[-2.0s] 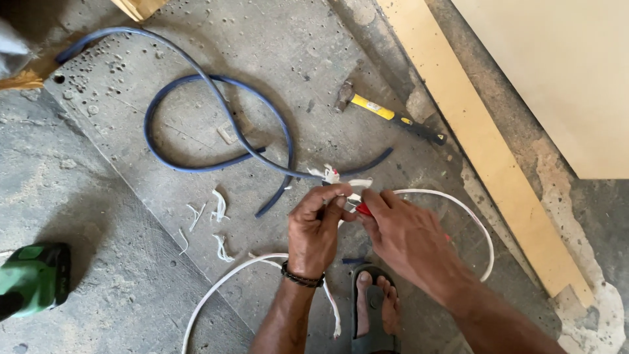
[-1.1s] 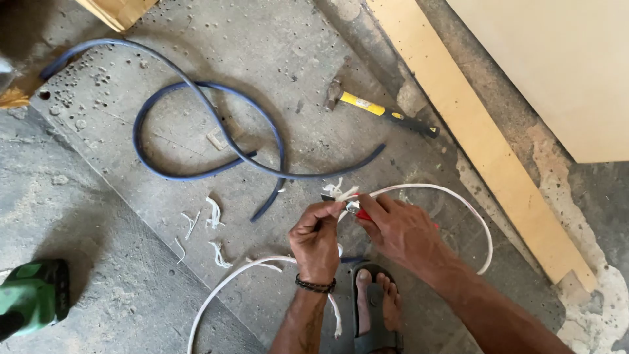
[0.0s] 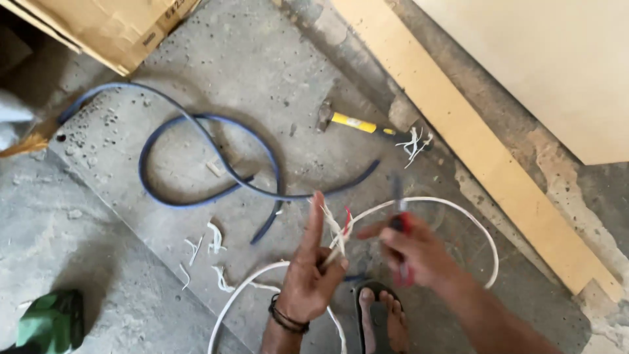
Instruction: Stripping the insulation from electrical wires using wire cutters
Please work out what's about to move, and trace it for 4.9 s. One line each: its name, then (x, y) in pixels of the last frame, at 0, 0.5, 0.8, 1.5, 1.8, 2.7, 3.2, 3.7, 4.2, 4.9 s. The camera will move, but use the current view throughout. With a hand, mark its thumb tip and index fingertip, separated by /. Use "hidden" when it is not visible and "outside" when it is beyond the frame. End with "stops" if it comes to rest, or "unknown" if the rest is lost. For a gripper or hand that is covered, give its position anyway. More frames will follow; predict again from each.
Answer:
red utility knife: (401, 226) (382, 207) (393, 208) (484, 114) (505, 92) (342, 276) (335, 243) (348, 240) (385, 215) (397, 217)
white sheathed wire: (228, 305) (209, 319) (198, 338) (367, 218) (331, 105) (254, 117) (247, 131) stops
white sheathed wire: (418, 199) (418, 199) (418, 199) (418, 199) (418, 199) (418, 199) (390, 196) (414, 225) (446, 248) (357, 236)
left hand: (341, 266)/(314, 200) (305, 222)/(291, 199) (338, 246)/(334, 237) (231, 270)/(239, 268) (157, 212)/(144, 182) (194, 218)/(187, 211) (268, 253)/(264, 230) (307, 235)/(300, 214) (337, 265)/(341, 244) (345, 271)/(346, 253)
right hand: (387, 235)/(385, 239) (351, 227)/(366, 216) (359, 229)/(373, 217) unknown

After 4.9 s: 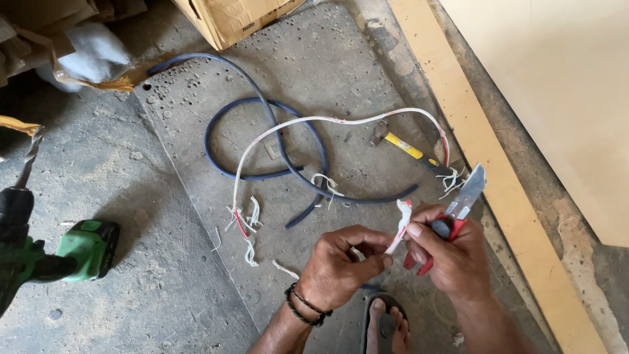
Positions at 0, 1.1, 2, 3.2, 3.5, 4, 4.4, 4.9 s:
red utility knife: (450, 222) (438, 239) (424, 240) (431, 231) (435, 231) (432, 237) (424, 239) (439, 240)
white sheathed wire: (396, 241) (473, 277) (471, 275) (474, 273) (477, 279) (387, 286) (388, 297) (383, 291)
left hand: (388, 265)/(391, 248) (386, 242)/(388, 245) (380, 243)/(377, 243) (401, 254)/(391, 255) (397, 257)/(386, 252) (380, 231)/(390, 224) (381, 234)/(384, 234) (390, 234)/(391, 230)
right hand: (415, 232)/(413, 226) (400, 254)/(397, 239) (390, 257)/(383, 240) (397, 237)/(392, 230) (411, 235)/(407, 227) (407, 248)/(402, 237) (406, 249)/(399, 244) (399, 245)/(398, 245)

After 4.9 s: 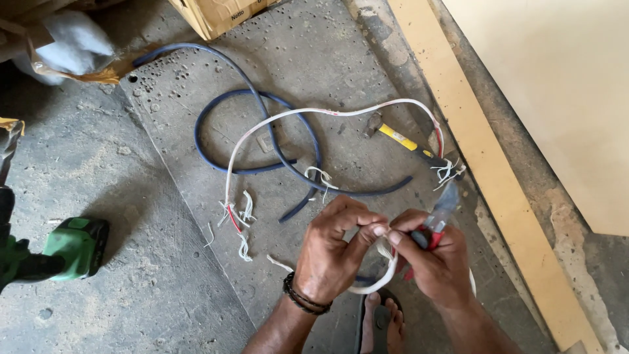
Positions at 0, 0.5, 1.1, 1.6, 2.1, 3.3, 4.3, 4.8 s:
red utility knife: (430, 234) (426, 245) (439, 251) (459, 237) (445, 240) (441, 242) (427, 265) (408, 263)
white sheathed wire: (375, 286) (358, 278) (353, 283) (392, 244) (384, 237) (384, 245) (395, 235) (405, 231)
left hand: (383, 229)/(383, 224) (357, 215)/(358, 207) (348, 213)/(350, 205) (393, 267)/(379, 192) (387, 254)/(356, 206) (390, 260)/(377, 247) (377, 263)/(378, 224) (368, 256)/(383, 237)
right hand: (391, 239)/(390, 239) (392, 256)/(390, 223) (401, 256)/(405, 248) (423, 241)/(429, 227) (404, 248)/(405, 238) (402, 247)/(408, 245) (421, 280)/(410, 250) (404, 273)/(399, 247)

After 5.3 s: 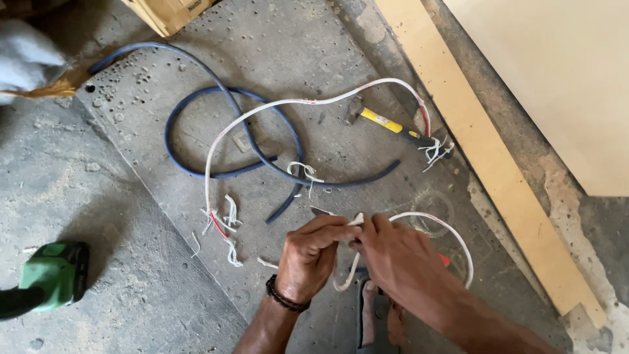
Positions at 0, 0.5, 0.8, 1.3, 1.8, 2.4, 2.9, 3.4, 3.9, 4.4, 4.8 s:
red utility knife: (369, 233) (342, 225) (447, 202) (392, 232) (411, 232) (419, 232) (413, 229) (422, 223) (418, 230) (440, 240) (444, 241)
white sheathed wire: (393, 218) (397, 214) (340, 243) (374, 221) (363, 264) (376, 272) (367, 259) (376, 278) (378, 216) (384, 217) (387, 217)
left hand: (336, 241)/(356, 231) (316, 235)/(332, 225) (230, 236)/(227, 231) (362, 247)/(342, 189) (349, 224)/(335, 202) (373, 253)/(375, 230) (366, 241)/(374, 225) (364, 230)/(359, 226) (354, 224)/(356, 213) (362, 230)/(362, 218) (365, 233)/(365, 222)
right hand: (359, 243)/(372, 231) (343, 232)/(353, 224) (453, 211)/(454, 210) (359, 260)/(360, 217) (370, 247)/(381, 241) (389, 254)/(384, 237) (376, 255)/(384, 239) (393, 237)/(400, 222) (394, 241)/(401, 225) (445, 251)/(431, 232) (453, 252)/(436, 232)

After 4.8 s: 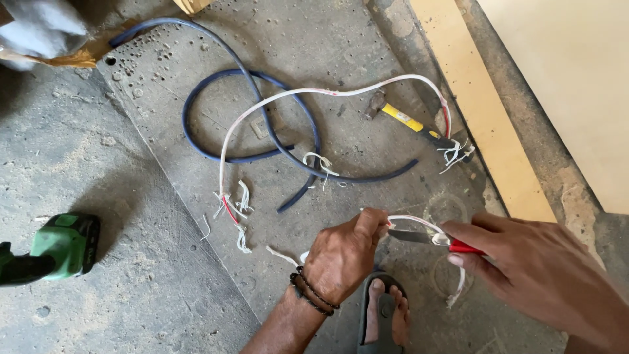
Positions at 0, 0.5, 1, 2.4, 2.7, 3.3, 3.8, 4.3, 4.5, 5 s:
red utility knife: (459, 246) (426, 243) (396, 242) (496, 225) (391, 235) (467, 233) (515, 216) (419, 244) (425, 299) (461, 228)
white sheathed wire: (403, 217) (395, 217) (402, 216) (372, 215) (356, 203) (283, 232) (341, 204) (324, 210) (316, 192) (322, 189)
left hand: (379, 232)/(380, 221) (373, 223)/(364, 191) (365, 221)/(354, 216) (285, 204)/(286, 199) (311, 204)/(305, 181) (31, 208)/(6, 202) (67, 201)/(86, 204) (403, 237)/(390, 194) (393, 224)/(392, 217) (404, 236)/(408, 236)
right hand: (468, 258)/(451, 236) (430, 253)/(424, 218) (394, 251)/(397, 214) (466, 231)/(477, 227) (368, 248)/(381, 242) (457, 242)/(465, 229) (490, 211)/(500, 206) (392, 283)/(392, 276) (403, 293)/(395, 288) (424, 233)/(426, 224)

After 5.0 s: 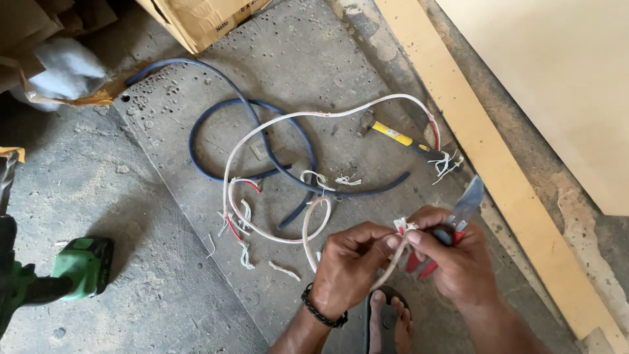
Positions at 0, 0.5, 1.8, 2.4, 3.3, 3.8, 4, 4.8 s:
red utility knife: (447, 232) (469, 235) (465, 237) (451, 239) (459, 235) (462, 229) (459, 223) (453, 224)
white sheathed wire: (316, 202) (315, 199) (321, 201) (318, 196) (319, 190) stops
left hand: (395, 243)/(399, 243) (402, 257)/(392, 224) (396, 246)/(393, 223) (399, 251)/(397, 239) (399, 243)/(399, 219) (399, 249)/(402, 245) (399, 242)/(403, 242) (401, 249)/(404, 250)
right hand: (413, 239)/(414, 230) (427, 236)/(432, 231) (432, 235)/(434, 230) (421, 244)/(428, 229) (421, 242)/(415, 226) (420, 234)/(419, 231) (423, 225)/(423, 219) (417, 225)/(416, 222)

